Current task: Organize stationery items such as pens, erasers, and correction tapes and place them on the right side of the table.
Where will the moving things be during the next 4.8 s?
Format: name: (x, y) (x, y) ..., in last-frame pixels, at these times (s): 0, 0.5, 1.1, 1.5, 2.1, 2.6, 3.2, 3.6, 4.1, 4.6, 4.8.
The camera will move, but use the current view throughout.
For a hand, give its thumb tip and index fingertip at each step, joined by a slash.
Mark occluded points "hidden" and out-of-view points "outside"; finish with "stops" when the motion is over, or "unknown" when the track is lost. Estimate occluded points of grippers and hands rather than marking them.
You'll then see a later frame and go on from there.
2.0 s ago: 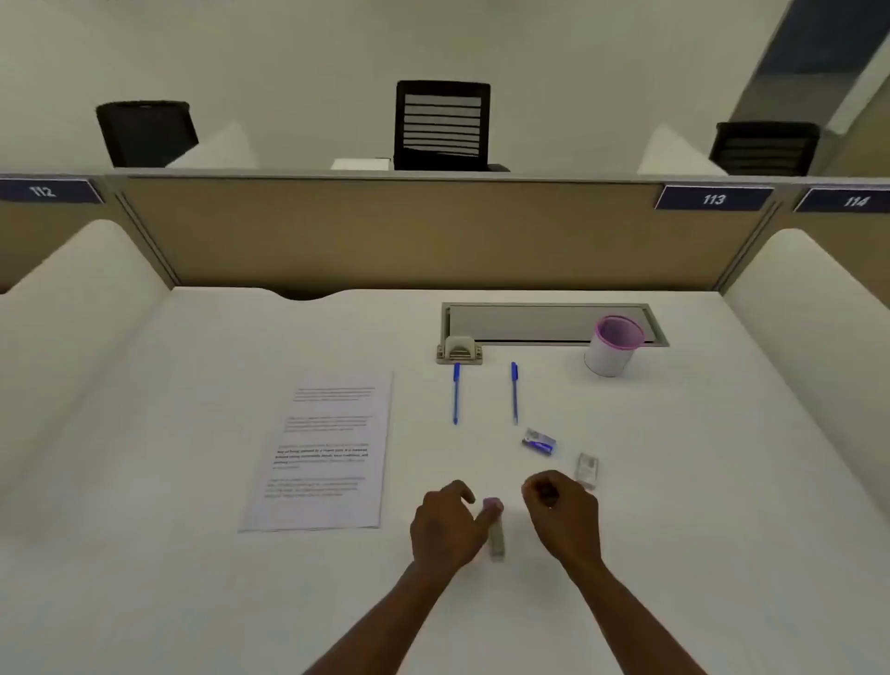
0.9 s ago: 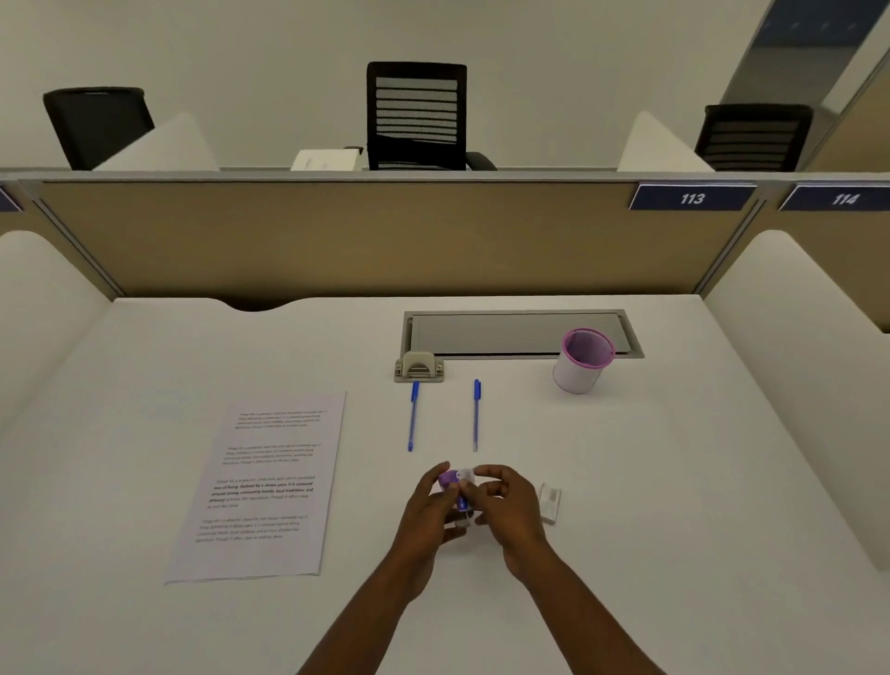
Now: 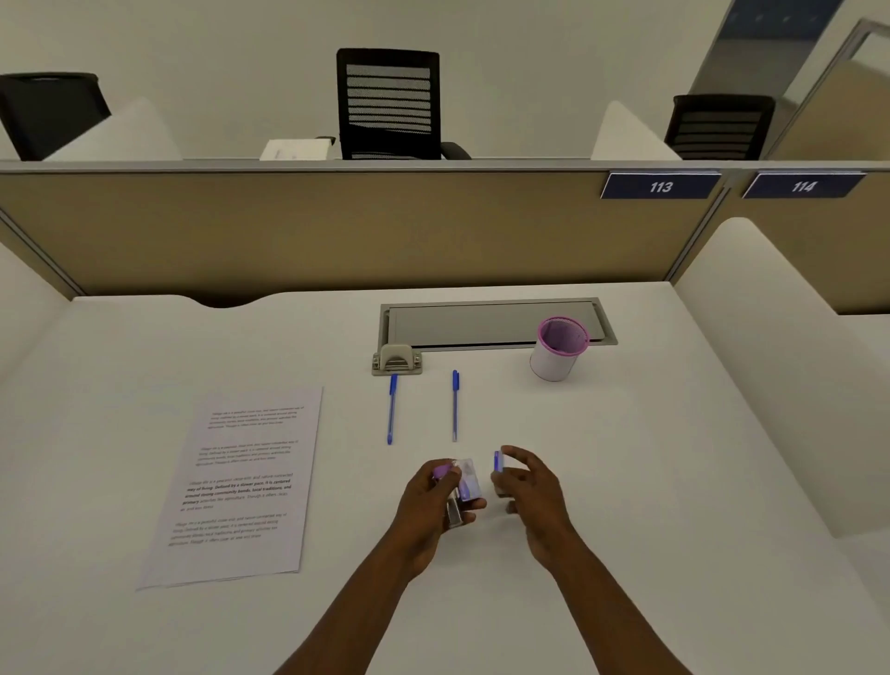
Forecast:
small clear tube with purple cap: (449, 495) (539, 454) (609, 380) (603, 380) (607, 377) stops
eraser in blue and white sleeve: (469, 480) (563, 448) (619, 371) stops
eraser in blue and white sleeve: (499, 463) (580, 459) (637, 375) stops
blue ballpoint pen: (391, 409) (391, 409) (391, 409) (391, 409) (391, 409) (391, 409) (391, 409) (391, 409) (393, 405) (450, 420) (540, 448)
blue ballpoint pen: (455, 405) (455, 405) (455, 405) (455, 405) (455, 405) (455, 405) (455, 405) (455, 405) (456, 399) (465, 411) (549, 444)
left hand: (457, 469)/(463, 467) (558, 445)/(553, 446) (608, 383)/(594, 372) (614, 385)/(602, 375) (619, 393)/(600, 372) (611, 389)/(597, 367) (617, 388)/(596, 365) (595, 439)/(590, 418) (416, 419)/(387, 412) (460, 441)/(454, 435) (548, 473)/(553, 465)
right hand: (494, 476)/(499, 453) (556, 453)/(560, 442) (621, 373)/(630, 367) (642, 369)/(637, 369) (643, 367)/(648, 376) (642, 366)/(643, 367) (645, 373)/(652, 369) (609, 419)/(609, 417) (447, 407)/(465, 398) (473, 426)/(472, 424) (558, 461)/(555, 460)

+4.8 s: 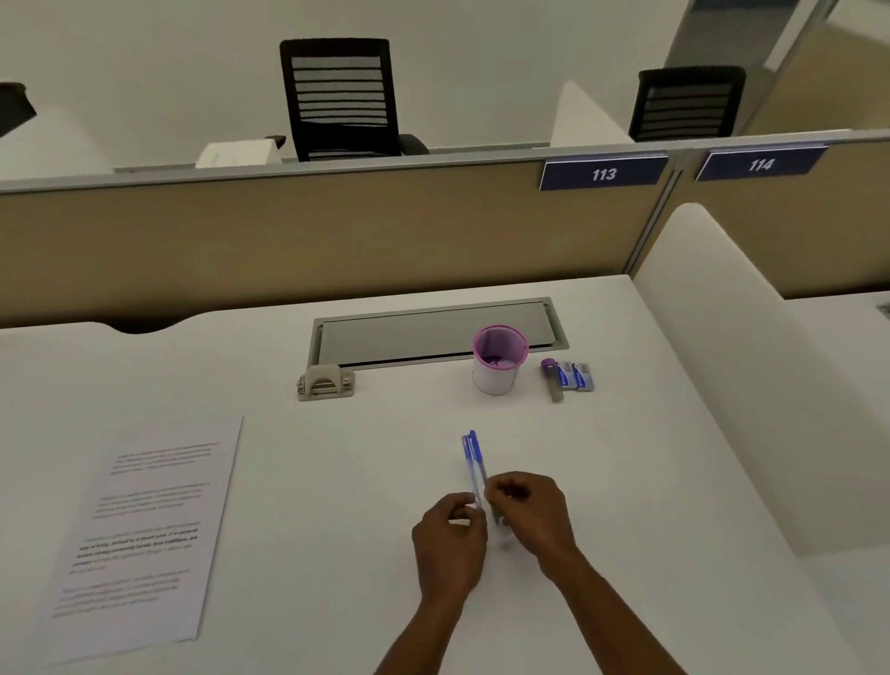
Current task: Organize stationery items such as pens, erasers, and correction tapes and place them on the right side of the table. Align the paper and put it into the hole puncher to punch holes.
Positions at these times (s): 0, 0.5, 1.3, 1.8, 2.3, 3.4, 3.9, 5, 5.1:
blue ballpoint pen: (473, 476) (541, 396) (544, 385) (544, 383) (543, 386) (545, 404) stops
blue ballpoint pen: (483, 470) (614, 386) (597, 387) (595, 382) (597, 388) stops
printed white paper sheets: (143, 532) (143, 532) (143, 532) (143, 532) (143, 532) (143, 532) (143, 532) (180, 517) (184, 517)
left hand: (476, 507)/(480, 499) (545, 419)/(539, 412) (565, 404)/(540, 380) (570, 410)/(558, 373) (572, 412)/(554, 376) (574, 449)/(546, 408) (395, 490)/(351, 447) (52, 600)/(20, 591) (55, 596)/(19, 590)
right hand: (489, 492)/(485, 492) (616, 399)/(616, 396) (603, 391)/(610, 381) (589, 396)/(587, 373) (594, 394)/(596, 373) (583, 426)/(593, 406) (418, 481)/(444, 415) (158, 574)/(208, 537) (159, 570)/(204, 542)

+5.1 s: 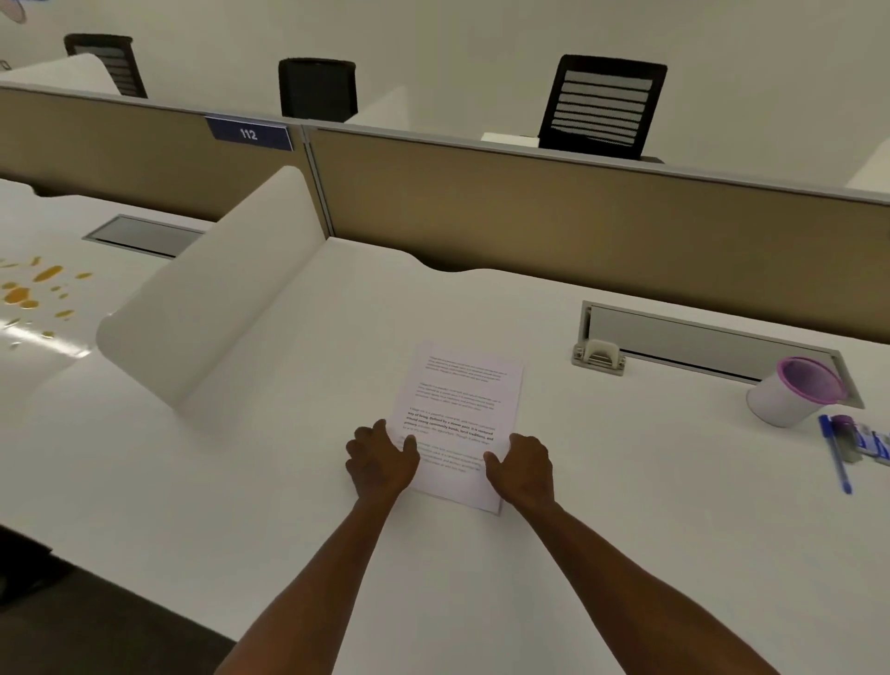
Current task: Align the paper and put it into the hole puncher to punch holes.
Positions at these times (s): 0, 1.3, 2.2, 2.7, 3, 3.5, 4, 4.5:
printed white paper sheets: (456, 423) (451, 419) (479, 431) (522, 434) (552, 451) (563, 448) (573, 436) (582, 431)
left hand: (412, 438)/(381, 424) (388, 432)/(386, 422) (414, 395)/(416, 397) (448, 403)/(449, 410) (476, 396)/(482, 393) (493, 382)/(498, 381) (509, 365)/(520, 368) (515, 362)/(522, 362)
right hand: (487, 451)/(510, 446) (503, 411)/(522, 398) (538, 375)/(541, 374) (605, 419)/(605, 419) (637, 439)/(636, 444) (667, 430)/(660, 435) (674, 426)/(672, 424) (683, 418)/(680, 421)

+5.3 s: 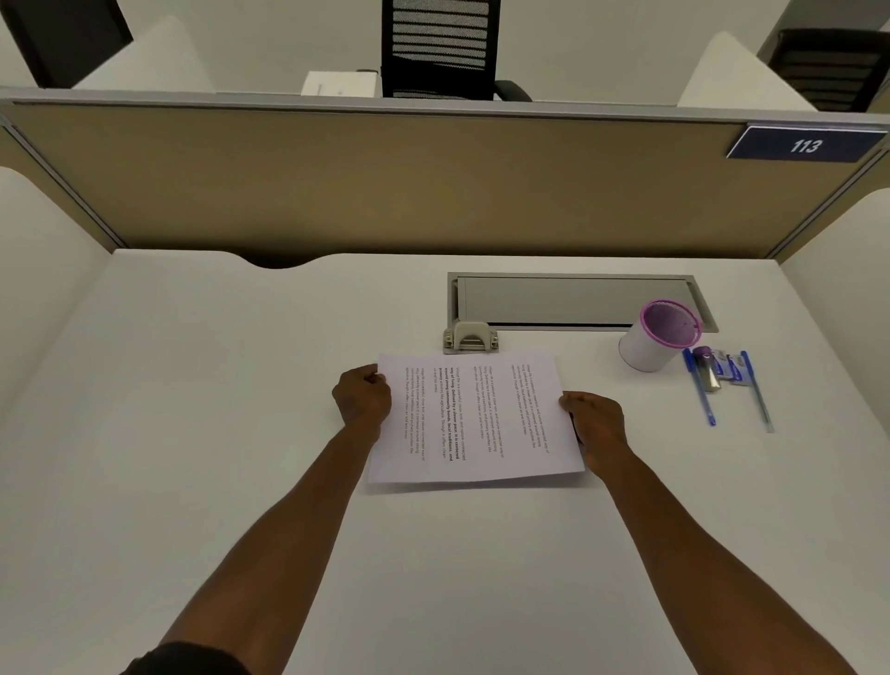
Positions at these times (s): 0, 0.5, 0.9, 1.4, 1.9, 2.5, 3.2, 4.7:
left hand: (377, 377)/(373, 367) (379, 372)/(374, 363) (377, 372)/(375, 365) (377, 366)/(382, 351) (376, 363)/(385, 354) (383, 356)/(385, 344) (437, 368)/(424, 335) (438, 381)/(421, 342)
right hand: (562, 400)/(558, 404) (561, 396)/(557, 399) (560, 381)/(558, 394) (558, 372)/(548, 357) (556, 368)/(547, 357) (552, 363)/(548, 349) (497, 348)/(498, 326) (470, 361)/(475, 325)

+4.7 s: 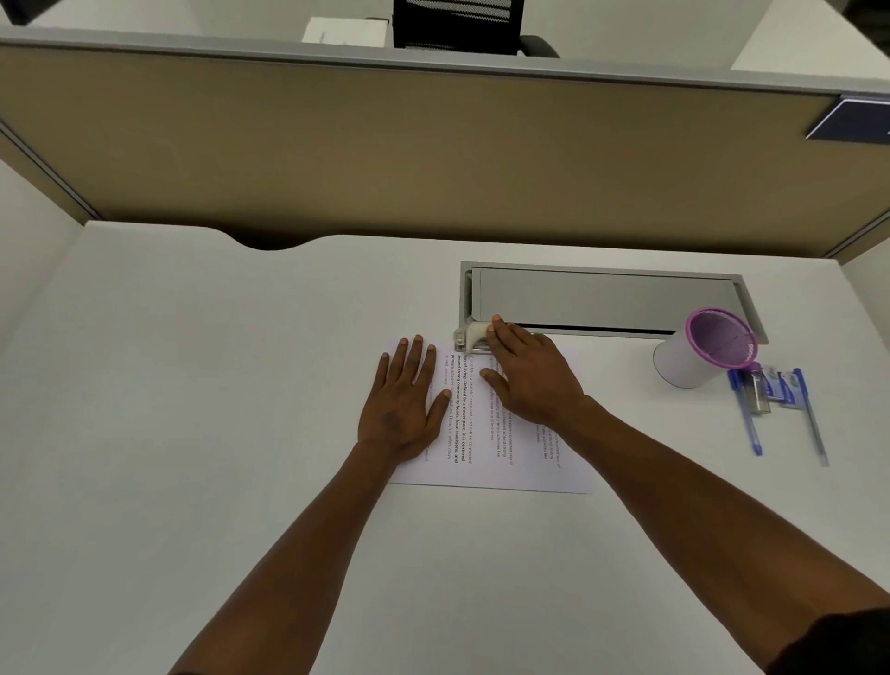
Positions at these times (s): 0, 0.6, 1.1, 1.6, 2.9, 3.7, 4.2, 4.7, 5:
printed white paper sheets: (489, 420) (491, 420) (490, 419) (490, 419) (490, 414) (489, 418) (475, 427) (483, 441) (479, 454)
left hand: (447, 391)/(429, 344) (447, 391)/(428, 344) (447, 392)/(427, 344) (447, 391)/(428, 345) (459, 355)/(448, 328) (454, 346)/(457, 329) (455, 346)/(457, 329) (448, 349)/(450, 321) (442, 372)/(438, 344)
right hand: (485, 370)/(492, 327) (481, 366)/(490, 328) (484, 370)/(489, 326) (513, 344)/(529, 307) (517, 370)/(536, 340) (515, 375)/(526, 345) (525, 361)/(521, 359) (525, 373)/(522, 373) (523, 379)/(522, 381)

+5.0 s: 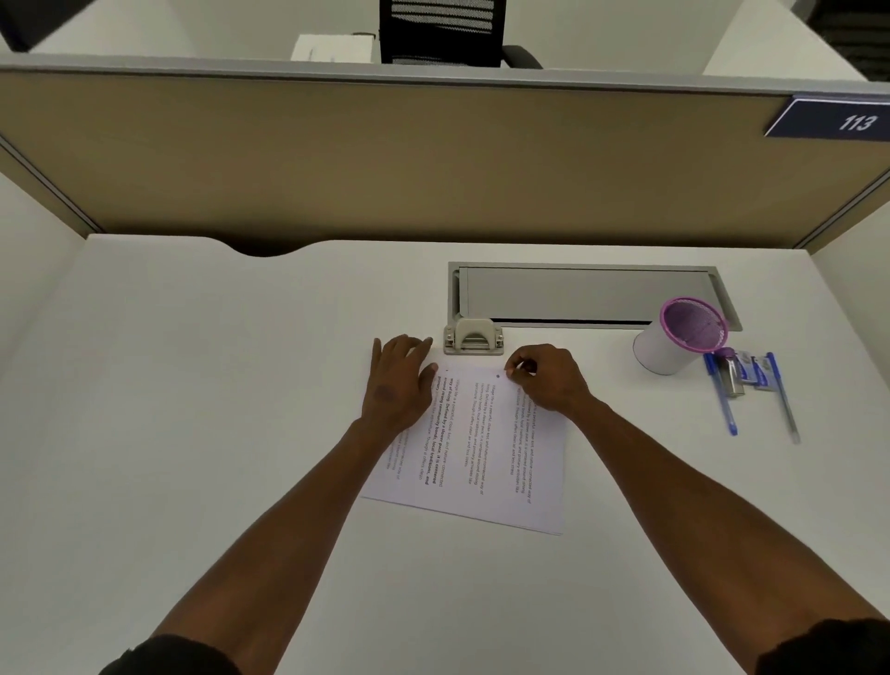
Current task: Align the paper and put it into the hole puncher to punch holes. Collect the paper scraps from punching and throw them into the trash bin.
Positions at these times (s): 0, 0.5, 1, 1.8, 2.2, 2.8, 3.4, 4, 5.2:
printed white paper sheets: (469, 443) (462, 465) (461, 474) (477, 481) (486, 474) (500, 453) (495, 443) (498, 442) (504, 425)
left hand: (432, 365)/(427, 340) (433, 393)/(437, 383) (413, 409)/(417, 413) (397, 457)/(406, 453) (402, 469)/(407, 464) (397, 444)/(414, 416) (404, 445)/(417, 418) (411, 445)/(429, 427) (413, 433)/(435, 421)
right hand: (508, 370)/(508, 372) (494, 387)/(495, 388) (559, 400)/(576, 382) (541, 498)/(542, 490) (554, 480)/(553, 464) (579, 449)/(571, 429) (579, 451)/(576, 427) (583, 458)/(572, 432) (582, 453)/(568, 434)

